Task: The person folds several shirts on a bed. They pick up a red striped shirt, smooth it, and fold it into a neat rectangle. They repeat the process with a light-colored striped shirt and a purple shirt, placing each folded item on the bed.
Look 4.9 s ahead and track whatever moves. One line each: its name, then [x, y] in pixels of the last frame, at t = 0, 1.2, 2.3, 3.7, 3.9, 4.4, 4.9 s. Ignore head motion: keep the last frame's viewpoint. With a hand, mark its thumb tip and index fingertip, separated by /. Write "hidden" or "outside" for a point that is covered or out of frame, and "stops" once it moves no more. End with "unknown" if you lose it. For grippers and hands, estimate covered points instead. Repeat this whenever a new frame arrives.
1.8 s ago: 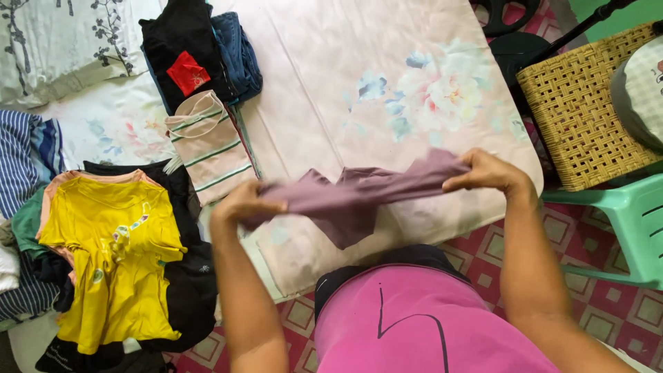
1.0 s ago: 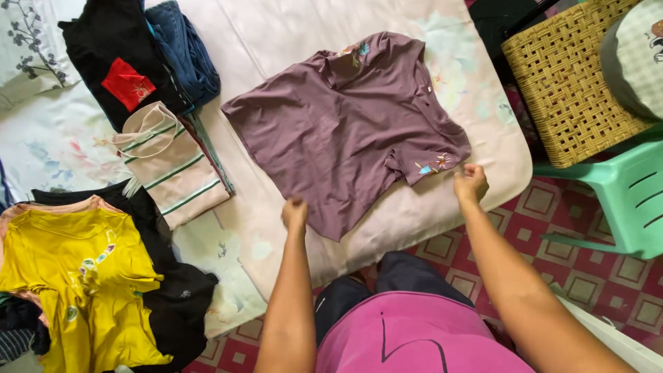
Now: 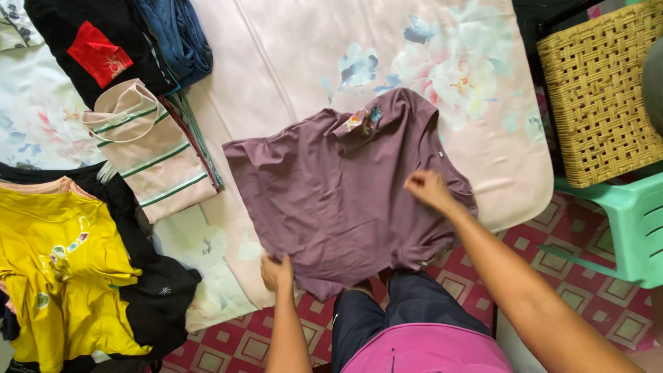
purple T-shirt with embroidered sleeves: [347, 197] [346, 190] [365, 231] [355, 132] [354, 136] [358, 147] [362, 171]
left hand: [288, 255]/[272, 257] [257, 203]/[245, 202] [242, 263]/[250, 256] [259, 221]/[248, 226] [260, 218]/[260, 223] [268, 222]/[258, 227] [271, 249]/[264, 254]
right hand: [405, 184]/[406, 181] [437, 112]/[441, 114] [501, 172]/[495, 165] [471, 165]/[475, 159] [469, 164]/[471, 164] [471, 179]/[475, 180] [485, 197]/[488, 201]

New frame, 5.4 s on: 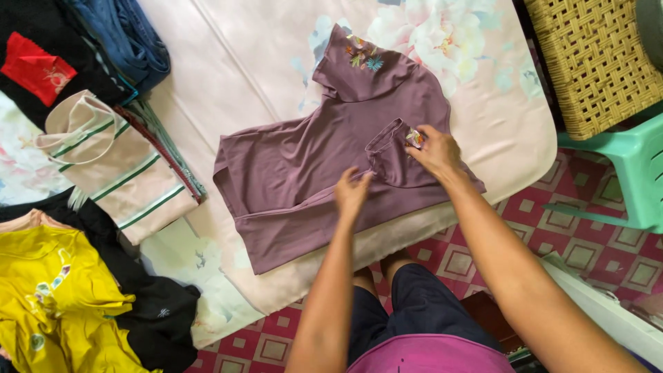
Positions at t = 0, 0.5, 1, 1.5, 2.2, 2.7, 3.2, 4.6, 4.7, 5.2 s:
purple T-shirt with embroidered sleeves: [342, 161] [346, 154] [350, 160] [344, 150] [321, 158] [316, 148] [308, 147] [324, 147] [323, 148] [321, 142]
left hand: [370, 174]/[355, 168] [384, 198]/[393, 189] [340, 184]/[341, 178] [243, 193]/[223, 197] [254, 196]/[247, 191] [252, 202]/[238, 194] [237, 213]/[230, 218] [285, 118]/[285, 108] [284, 115]/[285, 113] [281, 100]/[273, 106]
right hand: [408, 150]/[418, 130] [453, 175]/[446, 170] [433, 154]/[439, 143] [350, 174]/[350, 166] [231, 168]/[226, 166] [218, 134]/[217, 130] [216, 149]/[206, 139] [414, 87]/[428, 78] [414, 81]/[425, 82] [382, 60]/[394, 46]

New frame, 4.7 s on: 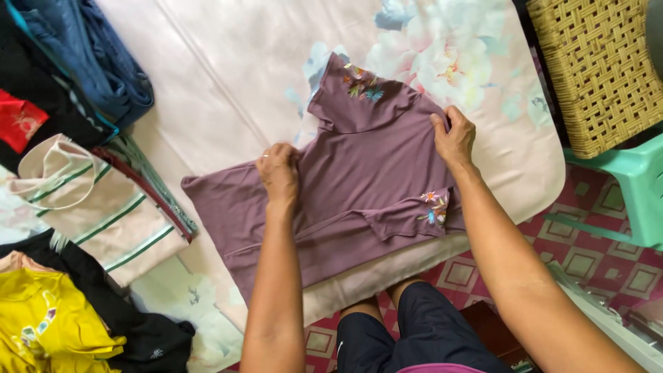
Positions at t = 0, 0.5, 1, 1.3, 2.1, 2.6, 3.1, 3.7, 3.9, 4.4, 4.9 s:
purple T-shirt with embroidered sleeves: [337, 186] [335, 182] [351, 203] [354, 224] [360, 220] [357, 217] [353, 227] [351, 223] [349, 230] [354, 228] [299, 233]
left hand: [295, 153]/[296, 152] [292, 140]/[283, 145] [268, 199]/[265, 197] [301, 248]/[303, 246] [386, 223]/[364, 210] [378, 217]/[367, 210] [292, 253]/[267, 260] [250, 258]/[229, 268] [244, 263]/[222, 270] [257, 245]/[259, 240] [221, 294]/[212, 265]
right hand: [432, 114]/[444, 115] [399, 94]/[412, 78] [441, 116]/[442, 117] [453, 196]/[454, 192] [428, 188]/[444, 177] [469, 155]/[477, 159] [332, 250]/[330, 246] [302, 271]/[286, 267] [312, 273]/[300, 264] [318, 212]/[316, 195] [262, 233]/[256, 213]

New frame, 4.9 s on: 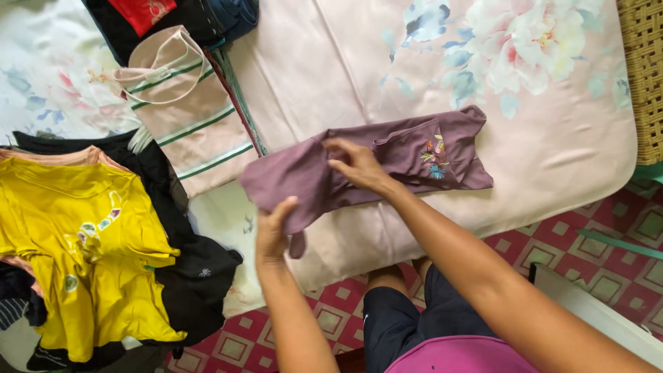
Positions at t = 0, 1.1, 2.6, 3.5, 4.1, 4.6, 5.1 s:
purple T-shirt with embroidered sleeves: [368, 164] [425, 151] [361, 145] [369, 161] [362, 163] [355, 153] [258, 204]
left hand: [292, 200]/[281, 179] [379, 157]/[361, 154] [357, 211]/[351, 213] [369, 211]/[358, 216] [344, 175]/[330, 190] [347, 174]/[331, 162] [229, 221]/[221, 189]
right hand: [329, 161]/[325, 143] [481, 156]/[504, 122] [413, 185]/[414, 178] [413, 182]/[419, 178] [376, 141]/[395, 132] [372, 164]/[370, 142] [274, 203]/[270, 156]

